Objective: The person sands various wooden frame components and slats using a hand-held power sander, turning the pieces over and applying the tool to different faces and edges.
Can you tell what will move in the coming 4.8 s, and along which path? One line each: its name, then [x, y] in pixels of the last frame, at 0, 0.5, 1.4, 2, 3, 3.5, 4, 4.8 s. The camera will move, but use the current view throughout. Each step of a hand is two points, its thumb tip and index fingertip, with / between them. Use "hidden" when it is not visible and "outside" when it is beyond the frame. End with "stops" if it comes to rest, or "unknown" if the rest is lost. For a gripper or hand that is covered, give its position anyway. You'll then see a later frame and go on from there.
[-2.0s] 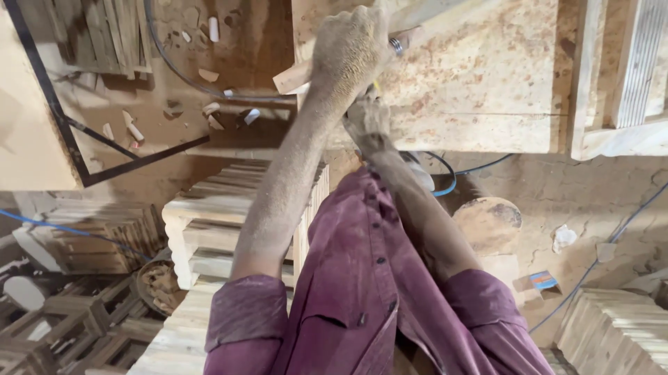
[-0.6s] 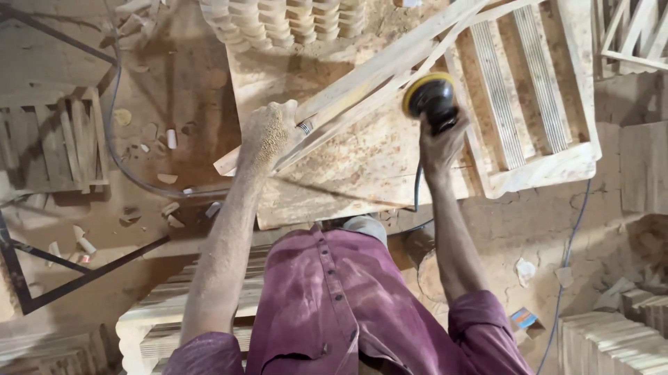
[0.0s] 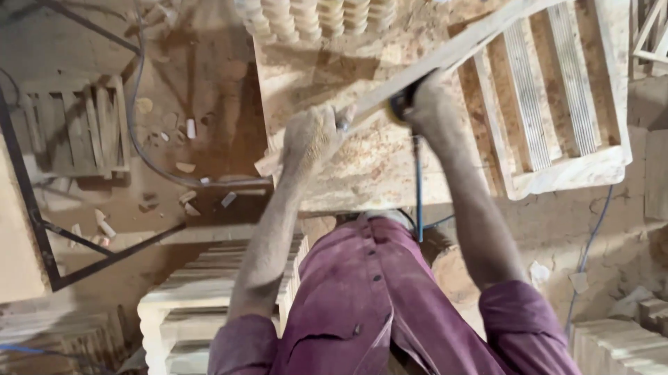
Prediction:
black and yellow power sander: [405, 102] [374, 122] [328, 143] [447, 66] outside outside outside [436, 18]
slatted wooden frame: [407, 81] [371, 103] [375, 105] [396, 82] [388, 81] [384, 84] stops
left hand: [353, 113]/[326, 127] [324, 111]/[311, 135] [320, 122]/[312, 116] [327, 134]/[298, 133] [325, 141]/[297, 142] [330, 140]/[301, 141] [330, 136]/[303, 140] [328, 142]/[302, 137]
right hand: [402, 99]/[437, 71] [378, 123]/[406, 99] [320, 160]/[338, 131] [439, 74]/[472, 52] outside outside outside outside

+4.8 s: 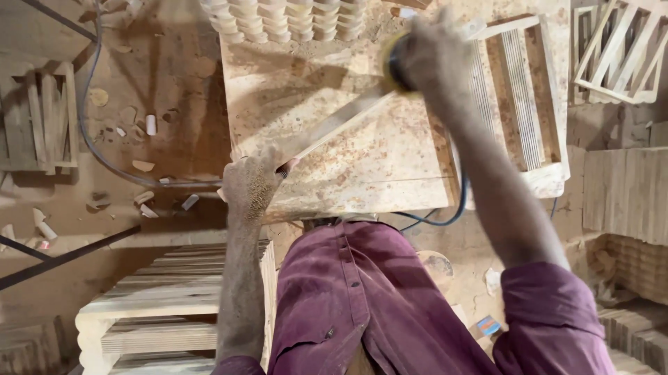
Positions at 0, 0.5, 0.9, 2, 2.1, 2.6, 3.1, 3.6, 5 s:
black and yellow power sander: [402, 63] [414, 63] [353, 85] [284, 143] [263, 152] [190, 196] [243, 161] [242, 168] [189, 207]
slatted wooden frame: [350, 115] [350, 115] [336, 126] [273, 164] [329, 113] [306, 143] [311, 124] [319, 125] [324, 136]
left hand: [294, 168]/[267, 160] [298, 169]/[271, 166] [298, 165]/[269, 168] [249, 199]/[236, 175] [254, 195]/[240, 175] [249, 189]/[238, 172] [242, 189]/[232, 170] [240, 197]/[235, 175] [237, 206]/[231, 200]
right hand: [411, 43]/[417, 40] [416, 36]/[432, 35] [351, 60]/[365, 51] [277, 128]/[283, 119] [254, 145]/[260, 135] [190, 203]/[189, 184] [238, 157]/[245, 144] [248, 181]/[229, 167] [200, 229]/[190, 219]

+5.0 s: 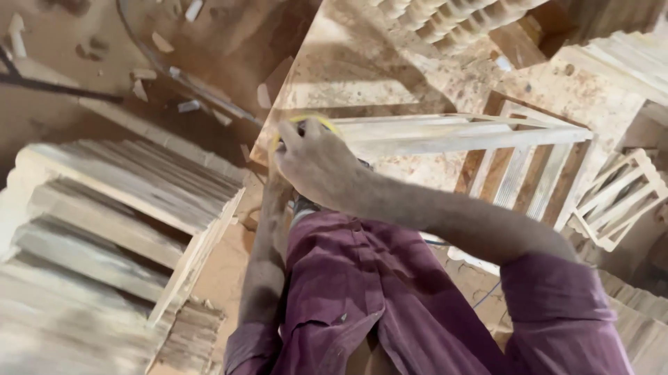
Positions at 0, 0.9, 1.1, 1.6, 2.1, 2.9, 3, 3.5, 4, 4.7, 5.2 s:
black and yellow power sander: [303, 129] [446, 223] [451, 229] [527, 212] [449, 210] [394, 143] [416, 133] [408, 145] [374, 154] [460, 141] [486, 138]
slatted wooden frame: [428, 133] [429, 113] [427, 123] [283, 72] [395, 95] [469, 108] [462, 107] [460, 119] [461, 107] [463, 105] [471, 127]
left hand: [310, 149]/[304, 141] [463, 118]/[454, 104] [465, 128]/[441, 112] [281, 9]/[286, 37] [373, 66]/[382, 67] [419, 133]/[401, 125] [410, 137]/[392, 130] [413, 136]/[396, 125] [433, 107]/[412, 97] [420, 97]/[395, 86] [422, 147]/[401, 136]
right hand: [300, 155]/[297, 140] [438, 228]/[477, 222] [443, 229]/[483, 231] [530, 216]/[551, 233] [449, 206]/[479, 211] [392, 145]/[404, 143] [415, 133]/[429, 133] [402, 139]/[421, 143] [358, 158]/[375, 154] [450, 146]/[469, 150] [477, 139]/[509, 142]

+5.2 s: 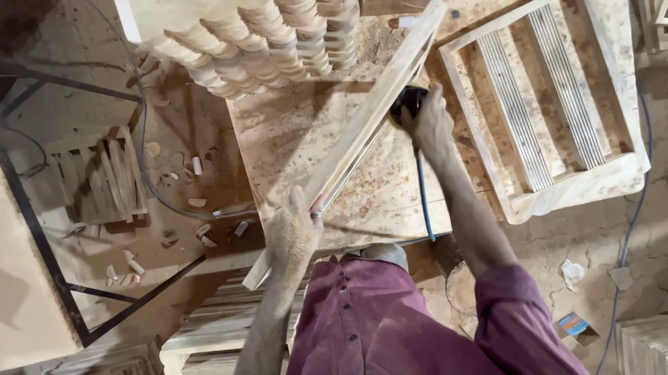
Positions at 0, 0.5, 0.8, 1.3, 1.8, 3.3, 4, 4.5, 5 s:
black and yellow power sander: [410, 104] [357, 171] [390, 130] [353, 191] [363, 153] [363, 172] [331, 222] [376, 162] [450, 102]
slatted wooden frame: [355, 141] [357, 148] [349, 162] [348, 160] [344, 156] [363, 156] [357, 164] [370, 157] [376, 149]
left hand: [323, 198]/[301, 203] [341, 182]/[317, 184] [344, 185]/[320, 186] [342, 176]/[315, 166] [317, 171]/[295, 177] [344, 194]/[324, 173] [346, 178]/[340, 153] [334, 192]/[315, 184] [333, 194]/[313, 193]
right hand: [404, 112]/[435, 88] [348, 174]/[368, 153] [378, 134]/[378, 129] [338, 206]/[349, 189] [364, 168]/[379, 144] [358, 184]/[375, 150] [321, 229]/[346, 199] [375, 177]/[397, 157] [449, 121]/[482, 97]

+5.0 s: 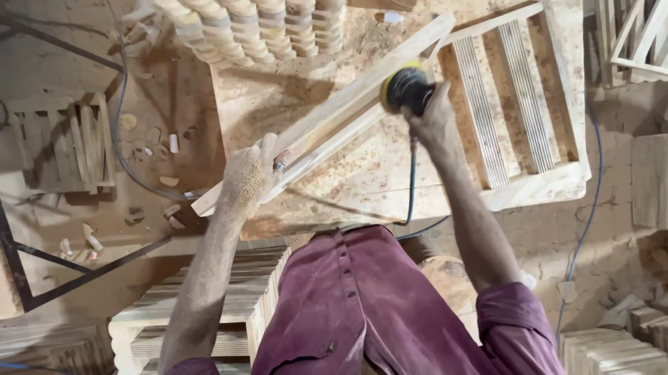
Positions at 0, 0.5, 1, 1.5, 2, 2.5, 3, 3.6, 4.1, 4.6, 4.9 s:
black and yellow power sander: [407, 91] [472, 164] [630, 110] [542, 15] outside [528, 4] [492, 21] [324, 82] [294, 86] [262, 99] [238, 127]
slatted wooden frame: [334, 117] [366, 127] [382, 106] [351, 107] [362, 103] [359, 104] [351, 108] [319, 135] [302, 134] [314, 144] [378, 69]
left hand: [291, 153]/[272, 151] [386, 114]/[377, 101] [274, 154]/[245, 114] [278, 147]/[263, 124] [293, 152]/[277, 126] [297, 151]/[282, 125] [302, 158]/[291, 127] [309, 158]/[294, 128] [301, 153]/[287, 123] [315, 160]/[303, 133] [321, 154]/[318, 148]
right hand: [405, 109]/[433, 89] [462, 174]/[500, 168] [636, 116]/outside outside outside outside outside [322, 75]/[343, 51] [289, 72]/[310, 55] [249, 100]/[271, 81] [231, 137]/[248, 113]

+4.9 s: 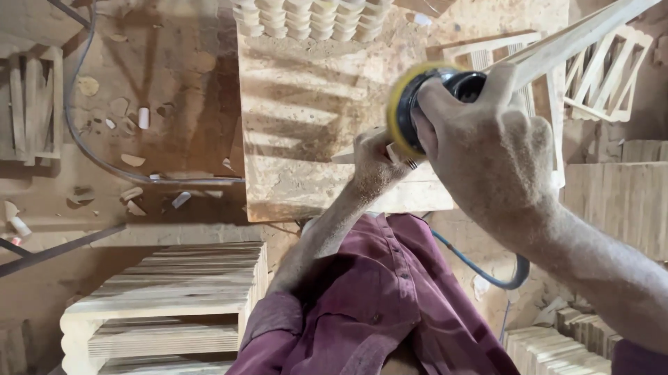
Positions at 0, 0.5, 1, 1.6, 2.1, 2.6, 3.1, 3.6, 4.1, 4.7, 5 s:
black and yellow power sander: [428, 104] [414, 115] [426, 99] [638, 101] [421, 176] [656, 189] [549, 223] [567, 159] [531, 55] [494, 60] [455, 66]
slatted wooden frame: [511, 73] [513, 79] [504, 64] [489, 136] [513, 141] [518, 106] [480, 108] [411, 97] [396, 104] [398, 106] [402, 100]
left hand: [423, 147]/[416, 141] [410, 147]/[405, 133] [382, 140]/[380, 116] [432, 170]/[414, 149] [428, 187]/[403, 164] [425, 116]/[392, 66] [622, 98]/[634, 78] [276, 95]/[272, 104] [259, 130]/[259, 131] [273, 127]/[278, 136] [275, 125]/[280, 135]
right hand: [418, 114]/[442, 92] [408, 129]/[423, 110] [423, 125]/[432, 106] [658, 59]/[662, 57] [456, 160]/[425, 149] [662, 178]/outside [552, 218]/[603, 226] [570, 157]/[614, 149] [546, 29]/[563, 27] [504, 37]/[511, 30] [463, 47]/[467, 42]

